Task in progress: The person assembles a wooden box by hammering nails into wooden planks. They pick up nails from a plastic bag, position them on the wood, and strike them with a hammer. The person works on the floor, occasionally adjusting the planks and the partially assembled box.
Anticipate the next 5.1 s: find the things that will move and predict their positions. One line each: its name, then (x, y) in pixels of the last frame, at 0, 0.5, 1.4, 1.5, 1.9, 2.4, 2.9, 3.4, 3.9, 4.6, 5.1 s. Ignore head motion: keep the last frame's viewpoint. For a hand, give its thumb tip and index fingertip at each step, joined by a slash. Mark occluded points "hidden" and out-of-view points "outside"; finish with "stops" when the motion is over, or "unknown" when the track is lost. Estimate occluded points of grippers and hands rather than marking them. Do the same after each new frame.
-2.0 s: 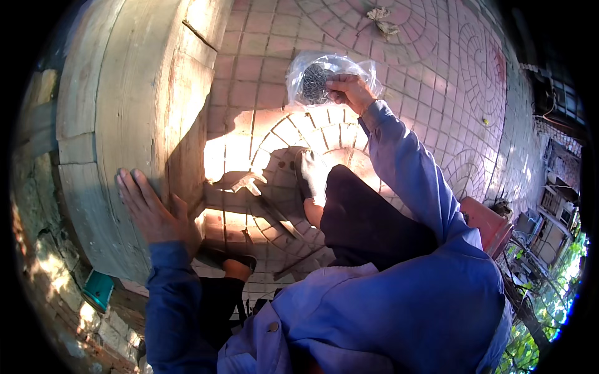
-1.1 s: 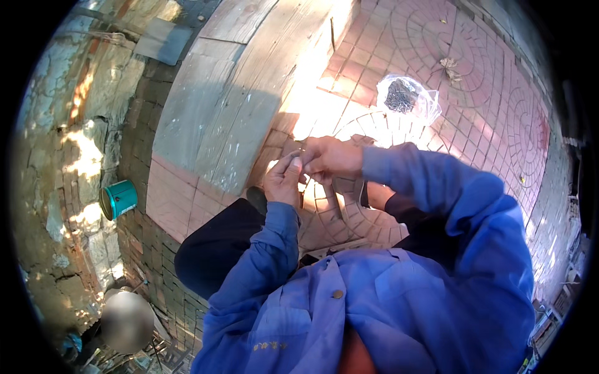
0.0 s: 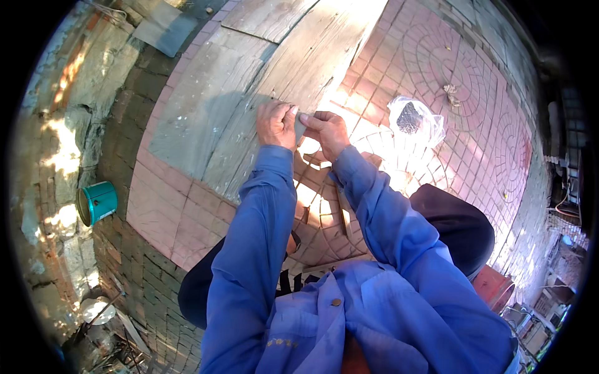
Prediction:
claw hammer: (341, 199) (341, 199) (341, 199) (341, 199) (341, 199) (339, 185) (365, 126) (344, 113) (347, 110) (348, 112) (334, 94)
left hand: (295, 108)/(294, 107) (299, 108)/(296, 109) (303, 110)/(301, 110) (304, 109)/(302, 109) (295, 112)/(294, 112) (299, 110)/(295, 111) (300, 110)/(296, 111) (301, 110)/(299, 108) (300, 134)/(280, 105) (299, 142)/(270, 111) (304, 142)/(270, 112)
right hand: (303, 116)/(306, 116) (305, 115)/(307, 115) (315, 110)/(312, 112) (316, 110)/(312, 110) (332, 115)/(321, 126) (335, 199)/(345, 197) (363, 158)/(364, 156) (363, 139)/(370, 148) (369, 136)/(373, 150) (376, 142)/(384, 158) (371, 119)/(382, 142)

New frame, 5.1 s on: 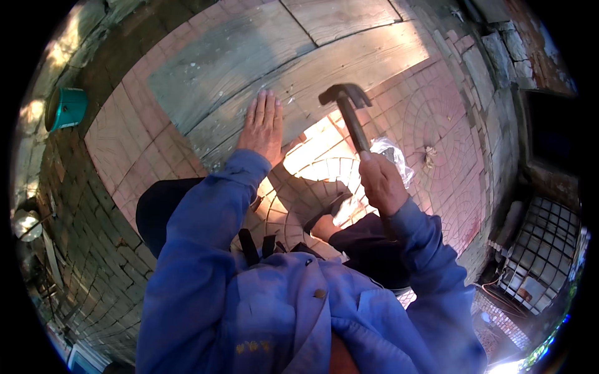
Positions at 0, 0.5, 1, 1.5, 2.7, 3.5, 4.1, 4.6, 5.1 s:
claw hammer: (353, 126) (347, 127) (341, 137) (330, 138) (326, 146) (370, 124) (342, 184) (329, 190) (335, 195)
left hand: (292, 143)/(278, 103) (292, 141)/(277, 102) (295, 137)/(278, 100) (299, 138)/(281, 100) (299, 143)/(281, 102) (294, 138)/(275, 97) (283, 138)/(275, 99) (273, 137)/(276, 101) (272, 137)/(277, 101)
right hand: (365, 155)/(363, 176) (357, 158)/(355, 178) (349, 163)/(350, 182) (339, 161)/(343, 176) (340, 173)/(342, 185) (367, 155)/(364, 162) (346, 196)/(349, 192) (331, 198)/(330, 197) (380, 162)/(379, 163)

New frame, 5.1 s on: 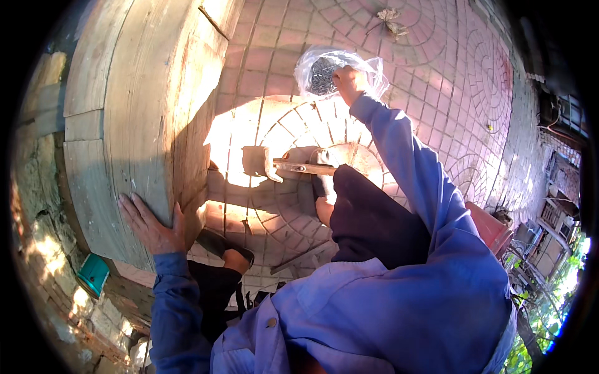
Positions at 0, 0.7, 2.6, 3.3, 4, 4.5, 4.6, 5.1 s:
small dark nail: hidden (334, 74) (279, 279) (201, 271) (168, 243) (156, 244) stops
right hand: (336, 79)/(336, 79) (334, 72)/(335, 79) (278, 283)/(267, 264) (213, 271)/(214, 262) (178, 233)/(180, 223) stops

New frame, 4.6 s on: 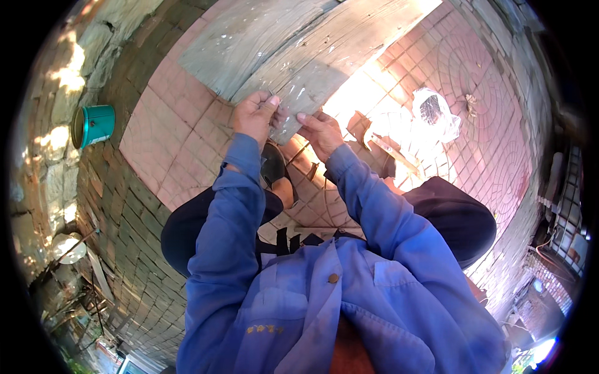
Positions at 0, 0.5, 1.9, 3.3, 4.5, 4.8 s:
claw hammer: (390, 151) (390, 151) (390, 151) (379, 135) (354, 124) (365, 103)
small dark nail: (277, 102) (279, 102) (288, 110) (291, 109) (296, 110) hidden
left hand: (276, 99)/(279, 102) (280, 103)/(279, 104) (295, 112)/(289, 107) (294, 112)/(290, 109) (268, 70)/(256, 56) (266, 76)/(251, 62)
right hand: (301, 114)/(298, 111) (299, 114)/(297, 111) (299, 113)/(303, 110) (374, 151)/(373, 152) (358, 158)/(358, 168) (359, 159)/(357, 162)

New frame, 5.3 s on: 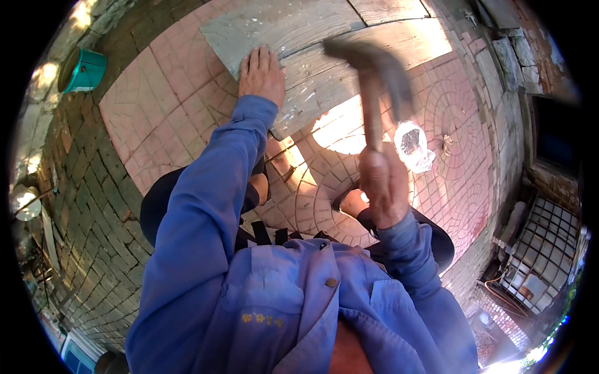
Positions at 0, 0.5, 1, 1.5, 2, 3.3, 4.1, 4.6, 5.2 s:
claw hammer: (372, 110) (364, 105) (353, 114) (336, 110) (349, 85) (434, 212) (385, 88) (390, 93) (409, 111)
right hand: (378, 157)/(366, 162) (370, 146)/(363, 160) (365, 149)/(364, 164) (351, 147)/(352, 158) (363, 142)/(357, 153) (354, 176)/(354, 179) (373, 140)/(362, 149) (379, 142)/(367, 154) (394, 154)/(374, 161)

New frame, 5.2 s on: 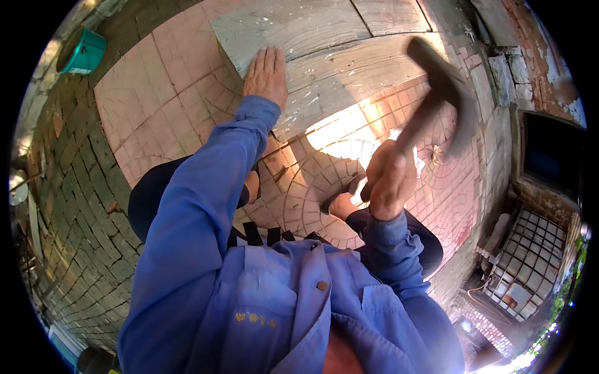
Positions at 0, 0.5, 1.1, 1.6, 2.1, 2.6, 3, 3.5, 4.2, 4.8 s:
claw hammer: (422, 118) (354, 156) (388, 171) (362, 175) (369, 169) (369, 169) hidden hidden (355, 172) (356, 171)
small dark nail: hidden hidden hidden hidden hidden (405, 153) (361, 172) (355, 162) (409, 68) (307, 37)
left hand: (278, 70)/(279, 48) (274, 66)/(271, 45) (318, 95)/(322, 73) (338, 105)/(351, 79) (339, 105)/(355, 79) (340, 104)/(356, 87) (361, 176)/(360, 169) (362, 157)/(359, 159) (410, 67)/(406, 69) (307, 35)/(304, 42)
right hand: (396, 157)/(374, 164) (357, 173)/(364, 170) (388, 179)/(386, 177) (355, 187)/(355, 185) (388, 144)/(386, 148) (403, 152)/(401, 153) (372, 174)/(367, 175) (357, 171)/(355, 171) (349, 184)/(357, 175) (349, 183)/(355, 178)

